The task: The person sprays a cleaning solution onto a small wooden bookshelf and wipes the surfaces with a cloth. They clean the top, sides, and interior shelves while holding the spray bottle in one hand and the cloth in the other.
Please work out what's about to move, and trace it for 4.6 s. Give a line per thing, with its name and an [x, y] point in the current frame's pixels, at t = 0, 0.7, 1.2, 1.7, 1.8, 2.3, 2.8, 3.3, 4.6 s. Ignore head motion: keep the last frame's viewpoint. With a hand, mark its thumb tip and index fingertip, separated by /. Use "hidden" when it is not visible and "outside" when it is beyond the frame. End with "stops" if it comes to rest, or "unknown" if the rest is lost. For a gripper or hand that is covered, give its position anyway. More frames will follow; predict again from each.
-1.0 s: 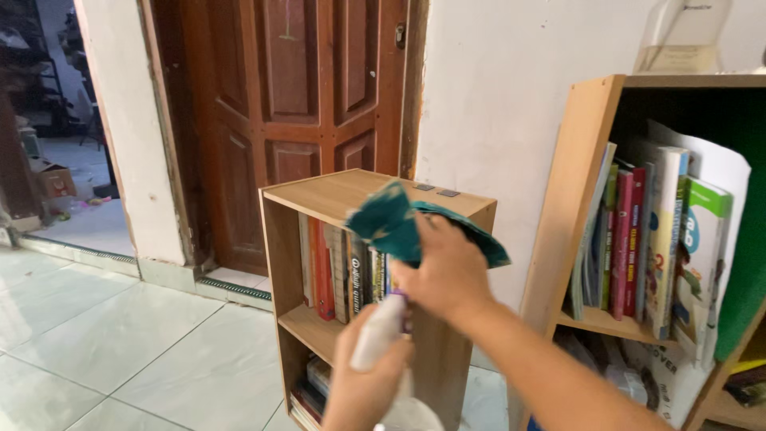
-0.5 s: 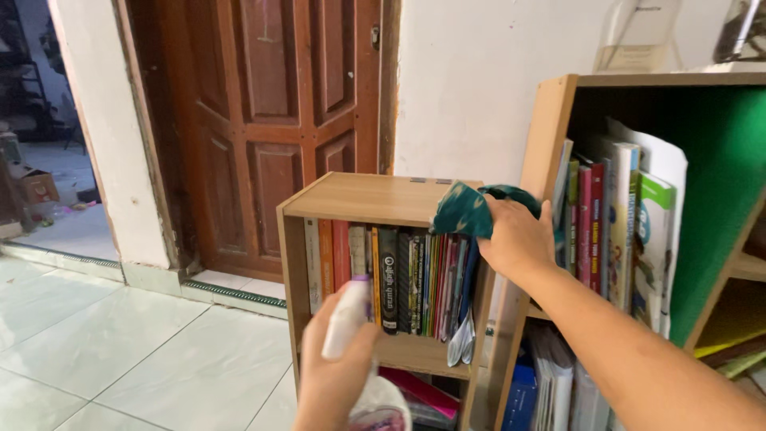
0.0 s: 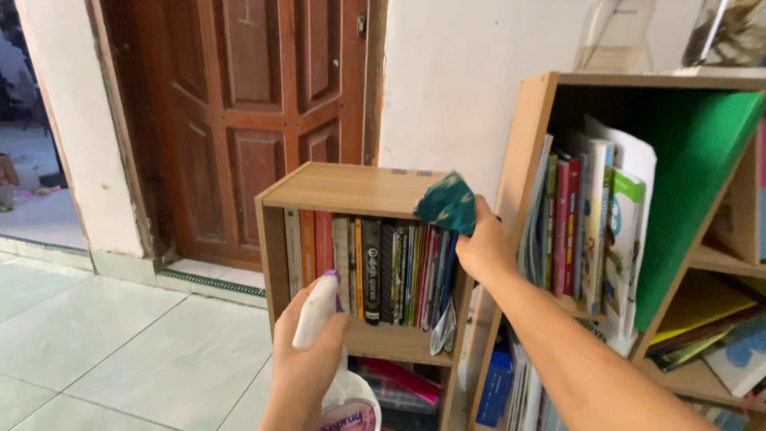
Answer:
white spray bottle with pink-purple label: [335, 374] [327, 342] [350, 275] [423, 230] [433, 215] [464, 150] [450, 125] [456, 94] [450, 141]
teal patterned cloth: [449, 205] [376, 203] [446, 201] [537, 152] [540, 152] [549, 127] [592, 51] [563, 83] [532, 132]
small wooden bookshelf with books: [363, 287] [319, 255] [353, 143] stops
left hand: [341, 314]/[330, 284] [344, 292]/[341, 269] [388, 201]/[409, 175] [487, 131]/[500, 127] [497, 129]/[506, 135] [513, 76]/[519, 80] [470, 60]/[483, 60] [469, 61]/[478, 52] [467, 107]/[474, 99]
right hand: [465, 234]/[471, 199] [384, 230]/[388, 186] [436, 214]/[422, 213] [540, 121]/[519, 130] [549, 120]/[529, 133] [550, 105]/[529, 120] [587, 43]/[587, 48] [559, 139]/[559, 90] [533, 169]/[533, 143]

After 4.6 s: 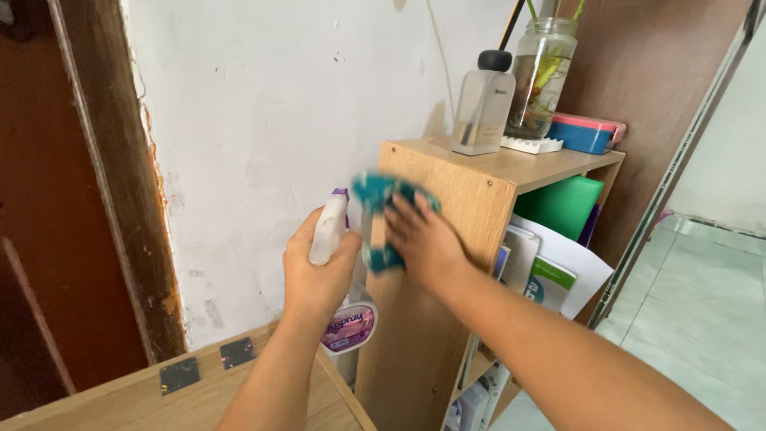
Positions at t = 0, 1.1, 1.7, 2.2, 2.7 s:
white spray bottle with pink-purple label: [342, 287] [356, 303] [347, 309] [347, 308] [358, 323]
teal patterned cloth: [385, 215] [386, 221] [410, 240] [418, 238] [420, 234]
left hand: [351, 234]/[344, 212] [364, 248]/[357, 227] [356, 252]/[346, 232] [358, 249]/[348, 233] [381, 265]/[371, 242]
right hand: [408, 262]/[389, 227] [392, 266]/[379, 234] [429, 283]/[411, 249] [435, 288]/[415, 249] [437, 282]/[419, 245]

